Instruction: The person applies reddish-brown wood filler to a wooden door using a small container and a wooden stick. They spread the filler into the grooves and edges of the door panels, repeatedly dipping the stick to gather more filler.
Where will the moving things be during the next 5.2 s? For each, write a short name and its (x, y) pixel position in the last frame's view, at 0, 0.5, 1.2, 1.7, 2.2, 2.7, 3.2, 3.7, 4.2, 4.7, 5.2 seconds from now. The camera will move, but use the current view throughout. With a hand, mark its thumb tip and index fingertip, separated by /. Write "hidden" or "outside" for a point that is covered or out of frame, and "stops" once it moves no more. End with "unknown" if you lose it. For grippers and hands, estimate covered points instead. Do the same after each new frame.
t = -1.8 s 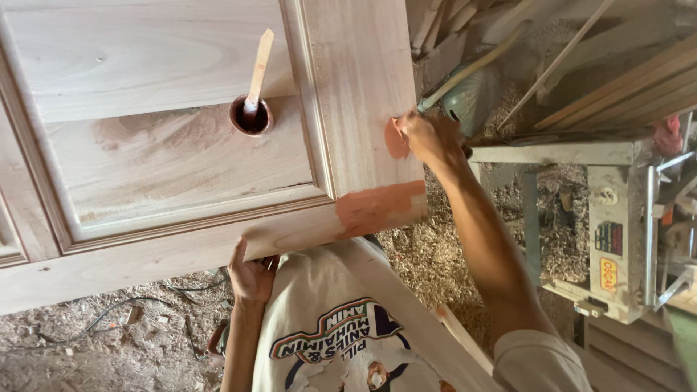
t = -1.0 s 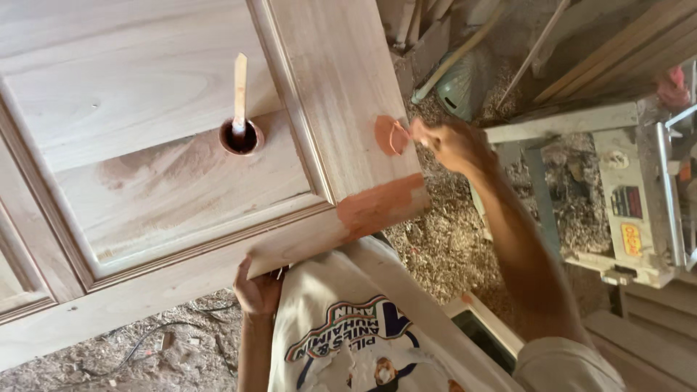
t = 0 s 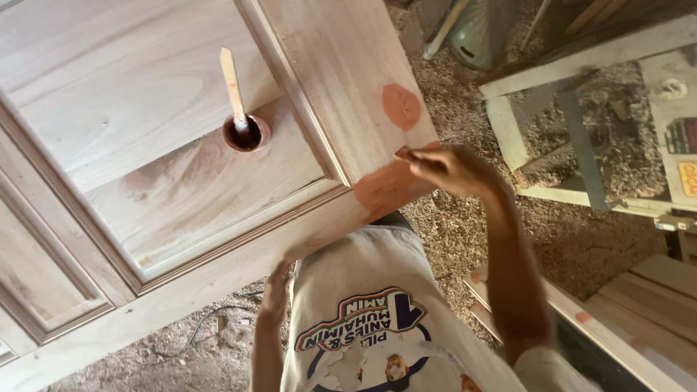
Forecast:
putty knife with dark handle: (420, 161) (376, 202) (339, 189) (331, 188) (323, 189) (300, 196) (282, 193) (272, 194) (328, 171) (357, 176) (338, 177)
left hand: (284, 259)/(288, 253) (254, 203)/(243, 197) (207, 224)/(205, 221) (207, 228)/(206, 225) (207, 228)/(208, 226) (208, 231)/(210, 231) (197, 250)/(184, 252) (196, 273)/(198, 281) (189, 281)/(199, 282) (197, 273)/(184, 294) (198, 266)/(188, 304)
right hand: (416, 169)/(401, 157) (374, 194)/(369, 212) (338, 208)/(340, 184) (327, 209)/(326, 179) (319, 209)/(316, 183) (302, 216)/(291, 188) (284, 213)/(276, 187) (283, 188)/(266, 192) (338, 170)/(325, 169) (352, 169)/(347, 178) (333, 185)/(325, 161)

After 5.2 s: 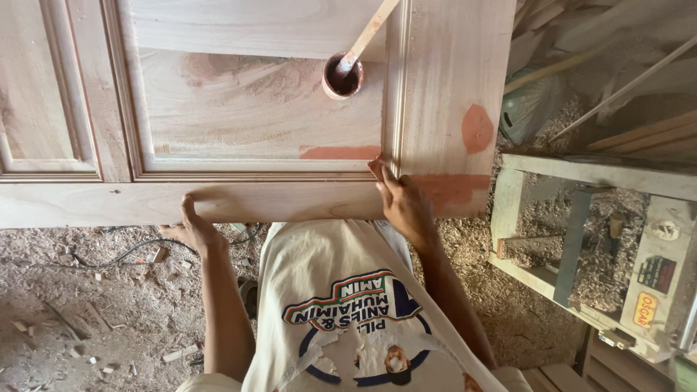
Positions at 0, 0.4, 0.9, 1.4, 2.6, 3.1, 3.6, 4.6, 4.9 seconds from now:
putty knife with dark handle: (386, 179) (389, 180) (386, 175) (418, 164) (330, 177) (238, 182) (232, 179) (287, 157) (307, 149)
left hand: (195, 193)/(158, 226) (195, 195)/(159, 217) (197, 192)/(166, 225) (200, 198)/(168, 230) (207, 220)/(186, 231) (192, 223)/(181, 225) (170, 222)/(183, 220) (193, 212)/(198, 217) (186, 214)/(195, 223)
right hand: (378, 183)/(381, 159) (383, 189)/(392, 168) (374, 181)/(382, 164) (414, 165)/(411, 158) (327, 180)/(325, 157) (233, 204)/(228, 165) (220, 196)/(231, 169) (287, 155)/(272, 147) (305, 156)/(294, 154)

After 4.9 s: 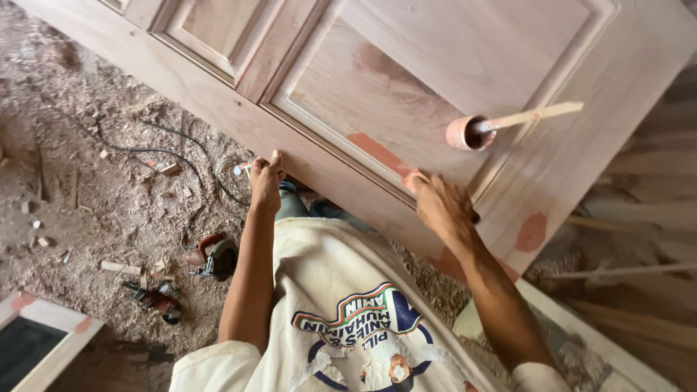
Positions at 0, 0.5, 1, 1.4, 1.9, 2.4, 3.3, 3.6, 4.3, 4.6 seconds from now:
putty knife with dark handle: (425, 185) (365, 161) (335, 113) (318, 98) (322, 97) (378, 114) (487, 207) (521, 189) (581, 118) (530, 153)
small round filler cup: (469, 133) (469, 133) (469, 133) (469, 133) (469, 133) (469, 133) (469, 149) (467, 134) (435, 107) (433, 100)
flat wooden stirring stick: (529, 117) (529, 117) (529, 117) (529, 117) (529, 117) (529, 117) (548, 138) (560, 130) (535, 97) (537, 113)
left hand: (276, 148)/(274, 159) (272, 141)/(265, 147) (215, 82)/(213, 85) (196, 52)/(206, 60) (195, 50)/(206, 61) (173, 48)/(146, 41) (476, 163)/(500, 125) (481, 149)/(511, 118) (461, 124)/(487, 86) (461, 123)/(477, 75)
right hand: (420, 189)/(411, 179) (373, 143)/(358, 148) (329, 122)/(335, 98) (303, 109)/(330, 99) (321, 102)/(321, 87) (377, 113)/(379, 105) (481, 218)/(479, 216) (518, 198)/(522, 192) (562, 125)/(576, 135) (536, 119)/(536, 151)

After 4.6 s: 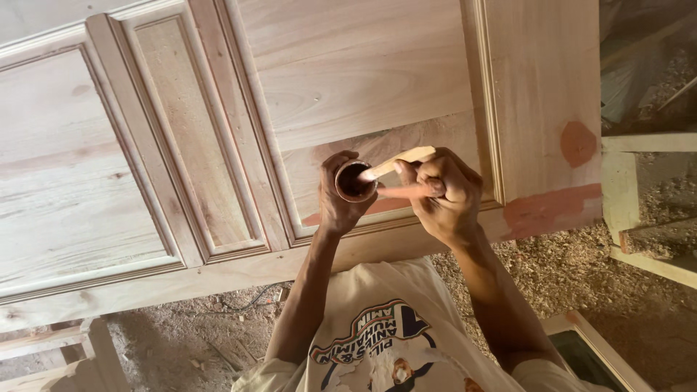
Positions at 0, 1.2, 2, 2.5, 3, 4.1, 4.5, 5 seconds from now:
putty knife with dark handle: (427, 189) (326, 222) (326, 225) (345, 230) (388, 236) outside outside outside
small round filler cup: (355, 182) (303, 215) (307, 213) (323, 214) (318, 175) (315, 54) (317, 49) (316, 48)
flat wooden stirring stick: (397, 161) (330, 213) (354, 211) (380, 227) (356, 163) (321, 32) (323, 27) (325, 24)
left hand: (382, 186)/(350, 157) (334, 198)/(289, 185) (333, 194)/(294, 183) (339, 197)/(313, 186) (333, 171)/(308, 154) (342, 69)/(294, 42) (346, 66)/(298, 41) (347, 66)/(302, 44)
right hand: (403, 164)/(429, 184) (331, 225)/(339, 231) (335, 230)/(328, 237) (357, 239)/(348, 245) (400, 247)/(387, 240) outside outside outside

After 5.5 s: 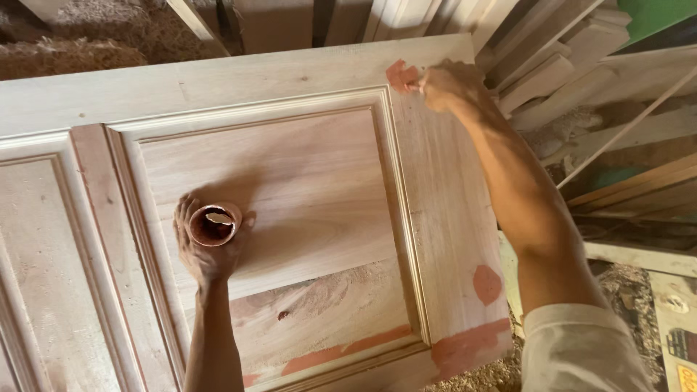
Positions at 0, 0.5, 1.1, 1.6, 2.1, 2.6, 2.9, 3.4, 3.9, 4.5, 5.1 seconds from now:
putty knife with dark handle: (418, 84) (440, 81) (464, 87) (473, 82) (432, 66) (500, 75) (467, 77) (416, 76) (477, 67) (421, 83) (449, 63)
flat wooden stirring stick: (219, 218) (216, 213) (222, 217) (220, 215) (214, 224) (207, 227) (213, 225) (218, 222) (218, 226) (229, 227) (216, 224)
right hand: (428, 95)/(424, 97) (443, 100)/(436, 103) (465, 97)/(463, 96) (466, 95)/(463, 90) (434, 78)/(455, 84) (504, 85)/(492, 73) (470, 81)/(462, 81) (427, 79)/(424, 79) (470, 70)/(467, 84) (407, 93)/(407, 93) (449, 70)/(448, 72)

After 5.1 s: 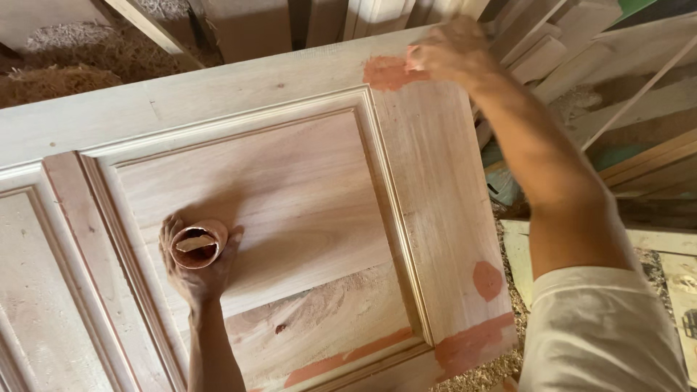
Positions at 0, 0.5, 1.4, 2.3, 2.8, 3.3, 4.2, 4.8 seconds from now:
putty knife with dark handle: (424, 58) (446, 52) (429, 90) (302, 340) (252, 324) (260, 307) (325, 278) (384, 261)
small round filler cup: (199, 245) (196, 243) (198, 244) (152, 278) (74, 324) (84, 313) (80, 303) (96, 290)
flat wooden stirring stick: (195, 243) (191, 243) (197, 240) (135, 232) (54, 330) (36, 297) (22, 290) (21, 281)
left hand: (240, 233)/(179, 220) (239, 230)/(178, 218) (241, 231)/(177, 221) (187, 280)/(151, 256) (113, 312)/(50, 309) (118, 307)/(64, 302) (125, 294)/(66, 286) (134, 283)/(64, 282)
right hand: (424, 65)/(423, 67) (450, 64)/(435, 60) (421, 68)/(426, 63) (302, 348)/(300, 327) (248, 336)/(253, 310) (257, 322)/(263, 302) (325, 284)/(330, 276) (378, 267)/(376, 248)

